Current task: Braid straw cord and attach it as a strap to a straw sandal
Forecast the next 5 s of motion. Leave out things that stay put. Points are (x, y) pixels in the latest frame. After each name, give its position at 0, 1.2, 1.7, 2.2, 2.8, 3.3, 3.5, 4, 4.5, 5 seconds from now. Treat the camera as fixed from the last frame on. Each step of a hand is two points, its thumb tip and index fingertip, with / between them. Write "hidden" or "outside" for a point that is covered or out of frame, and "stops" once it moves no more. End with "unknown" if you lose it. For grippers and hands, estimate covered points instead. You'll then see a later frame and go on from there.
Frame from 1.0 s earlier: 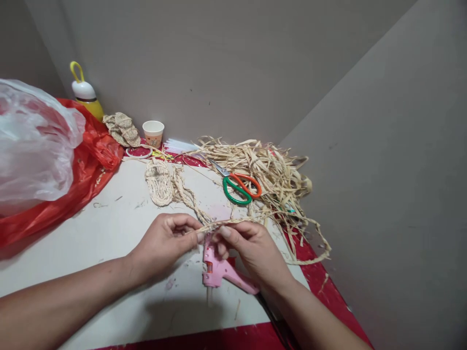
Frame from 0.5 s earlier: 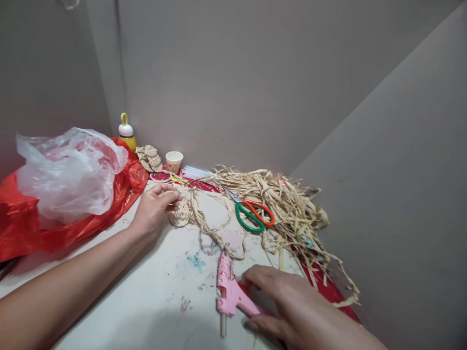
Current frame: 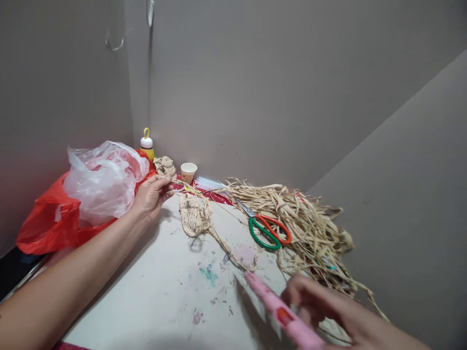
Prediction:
pink hot glue gun: (283, 316) (291, 269) (293, 260) (308, 259) (342, 270) (329, 267) (331, 266) (316, 267) (323, 263) (329, 263)
braided straw cord: (223, 243) (239, 262) (239, 259) (247, 259) (284, 274) (286, 287) (287, 288) (274, 262) (280, 263) (284, 261)
woven straw sandal: (194, 215) (194, 215) (194, 215) (206, 214) (252, 276) (258, 287) (260, 288) (254, 295) (261, 299) (265, 299)
left hand: (173, 181)/(168, 182) (211, 209)/(209, 208) (187, 190)/(184, 192) (206, 192)/(197, 190) (256, 240)/(242, 234) (262, 250)/(248, 243) (261, 250)/(256, 241) (261, 264)/(259, 242) (269, 269)/(266, 249) (269, 265)/(265, 244)
right hand: (315, 343)/(307, 317) (254, 275)/(253, 271) (261, 264)/(258, 265) (272, 258)/(272, 260) (291, 259)/(294, 263) (283, 263)/(285, 262) (285, 264)/(286, 263) (276, 269)/(279, 266) (285, 272)/(284, 268) (291, 270)/(290, 266)

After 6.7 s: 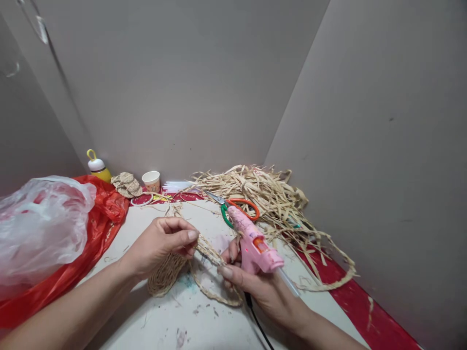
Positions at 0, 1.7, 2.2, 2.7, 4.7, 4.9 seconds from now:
pink hot glue gun: (253, 245) hidden (239, 280) hidden hidden (254, 229)
braided straw cord: (210, 257) (197, 250) (197, 250) (196, 249) (202, 248) (204, 249)
left hand: (198, 233)/(195, 239) (193, 227)/(192, 231) (193, 227)/(192, 230) (193, 226)/(190, 231) (174, 209)/(173, 213) (173, 208)/(171, 213)

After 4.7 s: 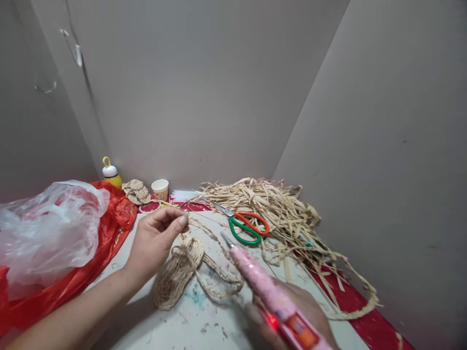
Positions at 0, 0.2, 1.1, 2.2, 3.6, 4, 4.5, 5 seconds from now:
pink hot glue gun: hidden (266, 245) (247, 256) stops
braided straw cord: (215, 261) (217, 261) (230, 273) (228, 279) (232, 277) (235, 283) (228, 289) (223, 317)
left hand: (188, 219)/(186, 222) (187, 218)/(184, 222) (224, 260)/(224, 250) (224, 288)/(235, 254) (226, 286)/(230, 267) (228, 282)/(227, 278) (224, 273)/(222, 274) (233, 300)/(236, 310)

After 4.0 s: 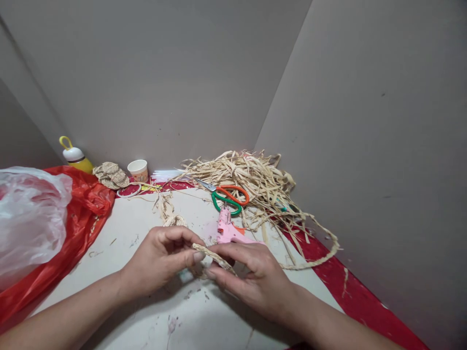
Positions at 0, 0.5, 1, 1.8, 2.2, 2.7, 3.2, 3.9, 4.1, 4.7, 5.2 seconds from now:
braided straw cord: (211, 256) (205, 263) (200, 290) (212, 267) (208, 265) (209, 263) (218, 252) (207, 270) (205, 268) (196, 244) (202, 274)
left hand: (203, 257)/(203, 253) (199, 249)/(199, 250) (208, 272)/(213, 280) (211, 275)/(212, 282) (210, 269)/(210, 275) (207, 260)/(218, 277) (198, 241)/(197, 246) (212, 283)/(203, 282) (208, 285)/(199, 281) (193, 250)/(202, 235) (196, 279)/(201, 283)
right hand: (208, 270)/(206, 265) (205, 287)/(211, 293) (206, 253)/(200, 258) (219, 237)/(215, 242) (210, 255)/(204, 255) (214, 248)/(211, 254) (232, 223)/(228, 230) (206, 266)/(219, 276) (218, 255)/(228, 270) (207, 262)/(212, 277) (203, 281)/(220, 298)

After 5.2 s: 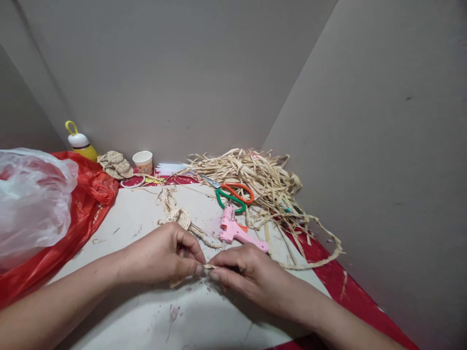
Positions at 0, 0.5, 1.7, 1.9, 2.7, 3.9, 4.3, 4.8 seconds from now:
braided straw cord: (207, 266) (208, 256) (212, 258) (211, 258) (209, 242) (209, 256) (212, 254) (211, 242)
left hand: (202, 270)/(206, 275) (209, 264)/(206, 265) (210, 243)/(205, 246) (211, 238)/(204, 246) (200, 225)/(196, 237) (212, 250)/(211, 247) (211, 244)/(206, 253) (204, 234)/(203, 240)
right hand: (209, 274)/(225, 291) (210, 277)/(206, 264) (212, 259)/(211, 275) (211, 258)/(213, 277) (213, 253)/(216, 274) (209, 261)/(204, 278) (209, 264)/(201, 263) (253, 237)/(214, 232)

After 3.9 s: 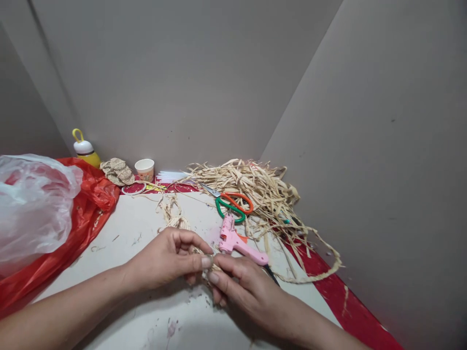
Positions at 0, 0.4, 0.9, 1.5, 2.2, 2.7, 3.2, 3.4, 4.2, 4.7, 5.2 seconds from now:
braided straw cord: (210, 266) (213, 264) (212, 252) (211, 249) (212, 250) (213, 242) (211, 245) (211, 247) (211, 251) stops
left hand: (213, 260)/(212, 257) (212, 254)/(207, 263) (206, 244)/(204, 250) (202, 243)/(201, 252) (204, 238)/(202, 254) (200, 228)/(202, 235) (209, 250)/(210, 247) (207, 251)/(208, 246) (207, 257)/(208, 239) (203, 238)/(204, 235) (205, 246)/(200, 250)
right hand: (210, 272)/(205, 290) (210, 275)/(202, 274) (254, 248)/(215, 242) (218, 259)/(213, 244) (220, 254)/(218, 254) (226, 249)/(225, 249) (222, 253)/(220, 256) (219, 257)/(217, 262) (223, 261)/(222, 263) (219, 262)/(221, 265) (218, 256)/(219, 258)

